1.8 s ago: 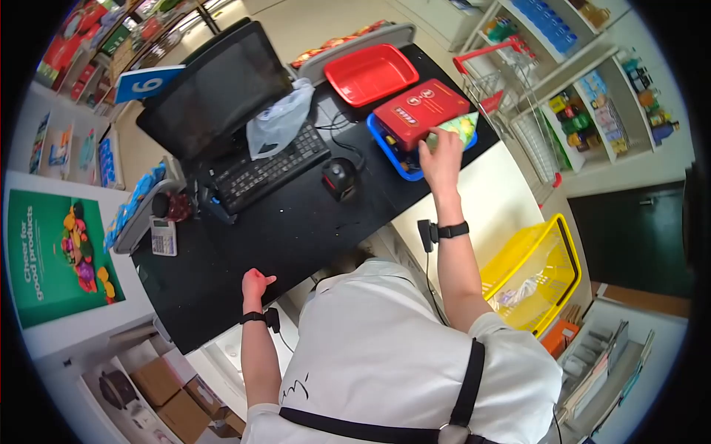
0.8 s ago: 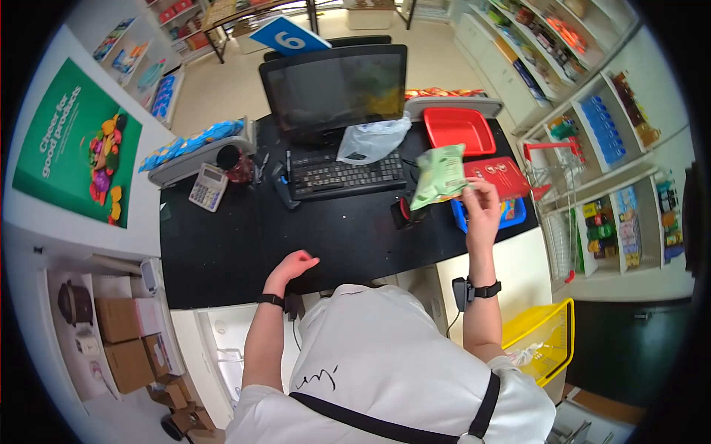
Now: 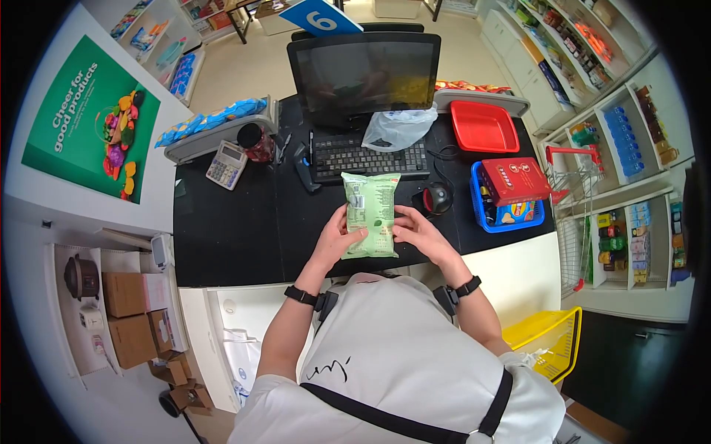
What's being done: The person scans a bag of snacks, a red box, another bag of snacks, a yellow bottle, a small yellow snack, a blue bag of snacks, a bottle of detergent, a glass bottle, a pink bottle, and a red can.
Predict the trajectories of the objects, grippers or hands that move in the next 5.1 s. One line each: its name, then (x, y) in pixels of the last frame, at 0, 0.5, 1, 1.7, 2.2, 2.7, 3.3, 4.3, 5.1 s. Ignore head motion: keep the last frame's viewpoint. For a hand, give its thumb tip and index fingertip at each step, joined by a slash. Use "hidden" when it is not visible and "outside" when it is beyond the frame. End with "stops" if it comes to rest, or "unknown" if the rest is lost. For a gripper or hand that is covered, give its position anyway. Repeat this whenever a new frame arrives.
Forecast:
green bag of chips: (370, 215) (383, 226) (393, 217) (383, 216) (381, 220) (381, 223) (383, 222) (403, 219) (402, 216)
left hand: (366, 231)/(357, 205) (374, 241)/(370, 214) (364, 236)/(365, 223) (353, 232)/(349, 219) (352, 234)/(349, 220) (352, 234)/(349, 222) (378, 214)/(371, 210) (401, 212)/(392, 203) (404, 209)/(397, 199)
right hand: (394, 228)/(392, 211) (396, 224)/(393, 214) (408, 214)/(403, 205) (409, 218)/(403, 208) (413, 218)/(409, 207) (412, 220)/(407, 212) (398, 223)/(390, 226) (406, 218)/(390, 211) (408, 210)/(394, 207)

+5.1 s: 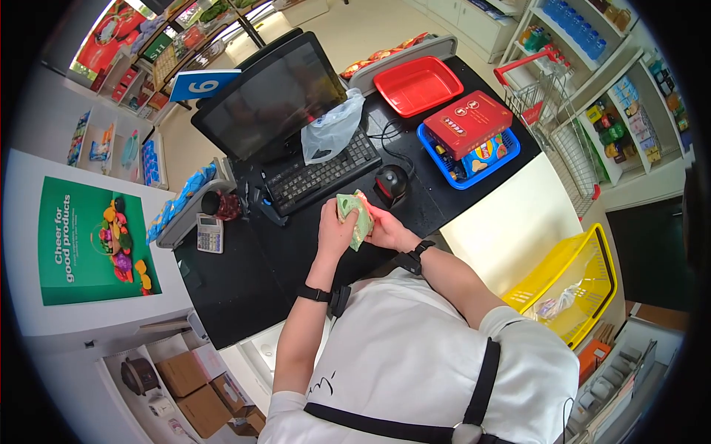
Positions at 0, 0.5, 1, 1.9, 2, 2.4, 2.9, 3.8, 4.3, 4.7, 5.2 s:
green bag of chips: (355, 218) (356, 216) (344, 223) (236, 299) (221, 302) stops
red box: (468, 123) (468, 123) (468, 123) (468, 123) (468, 123) (468, 123) (468, 123) (469, 123) (441, 123) (355, 169) (326, 207)
left hand: (354, 211)/(345, 204) (356, 207)/(348, 198) (332, 219)/(326, 212) (233, 315)/(224, 315) (226, 317)/(214, 318) (241, 308)/(227, 298) (318, 241)/(317, 229) (365, 215)/(367, 204) (351, 218)/(354, 208) (323, 211)/(330, 199) (311, 227)/(315, 218)
right hand: (369, 205)/(355, 208) (372, 202)/(358, 208) (371, 203)/(357, 212) (325, 255)/(323, 260) (324, 256)/(323, 261) (326, 253)/(322, 256) (362, 231)/(356, 231) (460, 141)/(457, 146) (449, 157)/(445, 158) (397, 199)/(393, 192) (362, 241)/(363, 223)

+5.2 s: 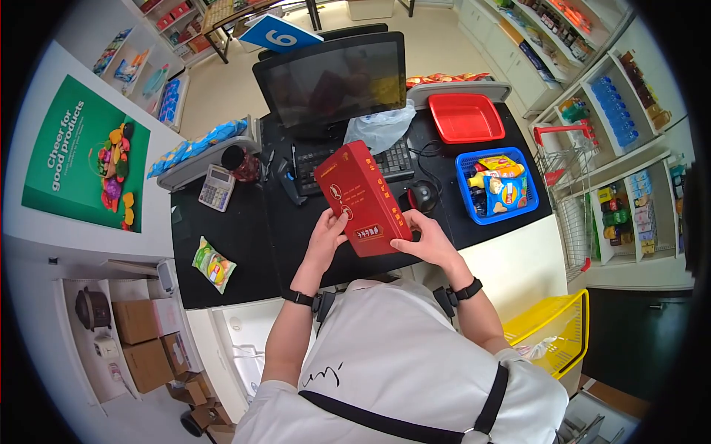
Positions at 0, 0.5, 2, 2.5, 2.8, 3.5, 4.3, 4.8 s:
red box: (362, 200) (335, 217) (373, 199) (366, 200) (345, 205) (243, 235) (201, 240) (196, 238)
left hand: (342, 214)/(346, 207) (333, 225)/(341, 211) (373, 213)/(358, 186) (362, 213)/(352, 187) (330, 217)/(325, 204) (233, 261)/(239, 256) (186, 256)/(197, 259) (189, 248)/(191, 257)
right hand: (394, 243)/(398, 226) (386, 255)/(382, 228) (399, 246)/(408, 229) (399, 245)/(406, 228) (381, 246)/(382, 218) (265, 228)/(262, 217) (214, 227)/(215, 227) (211, 226)/(214, 220)

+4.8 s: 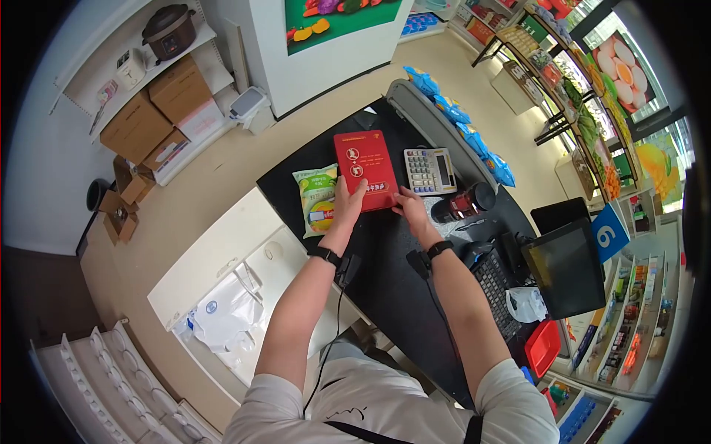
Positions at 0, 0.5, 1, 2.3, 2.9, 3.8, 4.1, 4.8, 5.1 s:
blue bag of chips: (514, 408) (514, 408) (514, 408) (515, 408) (526, 411) (513, 382) (507, 371) stops
left hand: (365, 180)/(341, 174) (433, 287)/(435, 282) (496, 358)/(495, 356) (512, 404)/(509, 406) (530, 411)/(527, 414) (519, 364)/(520, 371) (511, 347)/(513, 355) stops
right hand: (397, 193)/(397, 187) (441, 301)/(437, 291) (491, 370)/(490, 363) (507, 419)/(507, 419) (521, 410)/(524, 407) (515, 394)/(511, 387) (507, 385)/(503, 379) stops

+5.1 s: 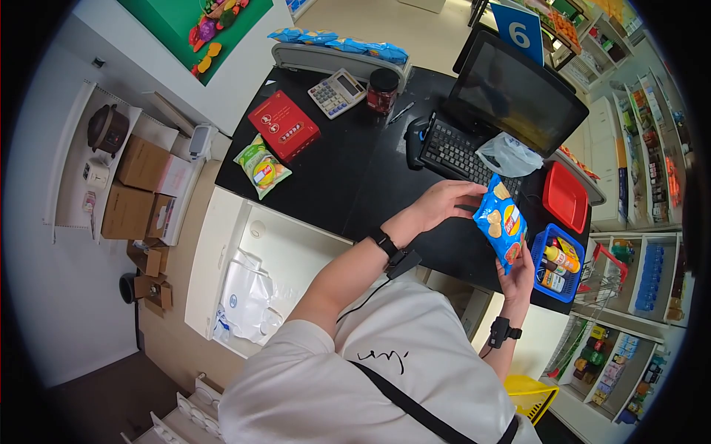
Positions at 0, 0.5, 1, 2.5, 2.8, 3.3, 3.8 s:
blue bag of chips: (501, 222) (496, 220) (492, 210) (492, 207) (483, 203) stops
left hand: (473, 186)/(487, 192) (472, 186)/(484, 189) (471, 196)/(475, 190) (479, 203)/(485, 205) (475, 192)/(481, 190) (474, 200)/(479, 197) (480, 211)/(480, 204)
right hand: (526, 243)/(516, 237) (519, 240)/(510, 233) (512, 235)/(511, 228) (505, 247)/(515, 234) (504, 251)/(507, 239) (495, 239)/(496, 235) (499, 238)/(502, 233)

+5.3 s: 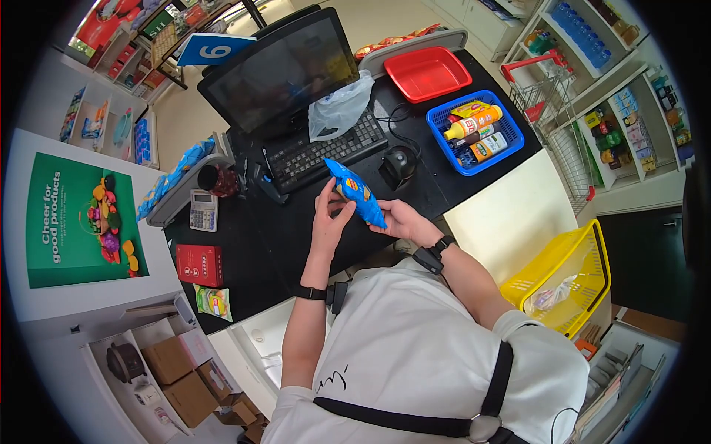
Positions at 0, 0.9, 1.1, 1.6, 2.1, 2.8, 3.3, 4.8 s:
blue bag of chips: (357, 194) (361, 184) (355, 186) (321, 212) (263, 250) (222, 309) (204, 311) (194, 304)
left hand: (352, 204)/(335, 181) (362, 198)/(345, 172) (350, 200)/(333, 179) (297, 226)/(301, 221) (262, 271)/(270, 266) (223, 310)/(226, 295) (203, 316)/(203, 309) (253, 270)/(245, 265)
right hand: (375, 203)/(365, 207) (379, 195)/(371, 193) (380, 198)/(373, 193) (358, 208)/(352, 200) (300, 241)/(293, 228) (242, 287)/(229, 280) (219, 297)/(213, 290) (295, 256)/(293, 246)

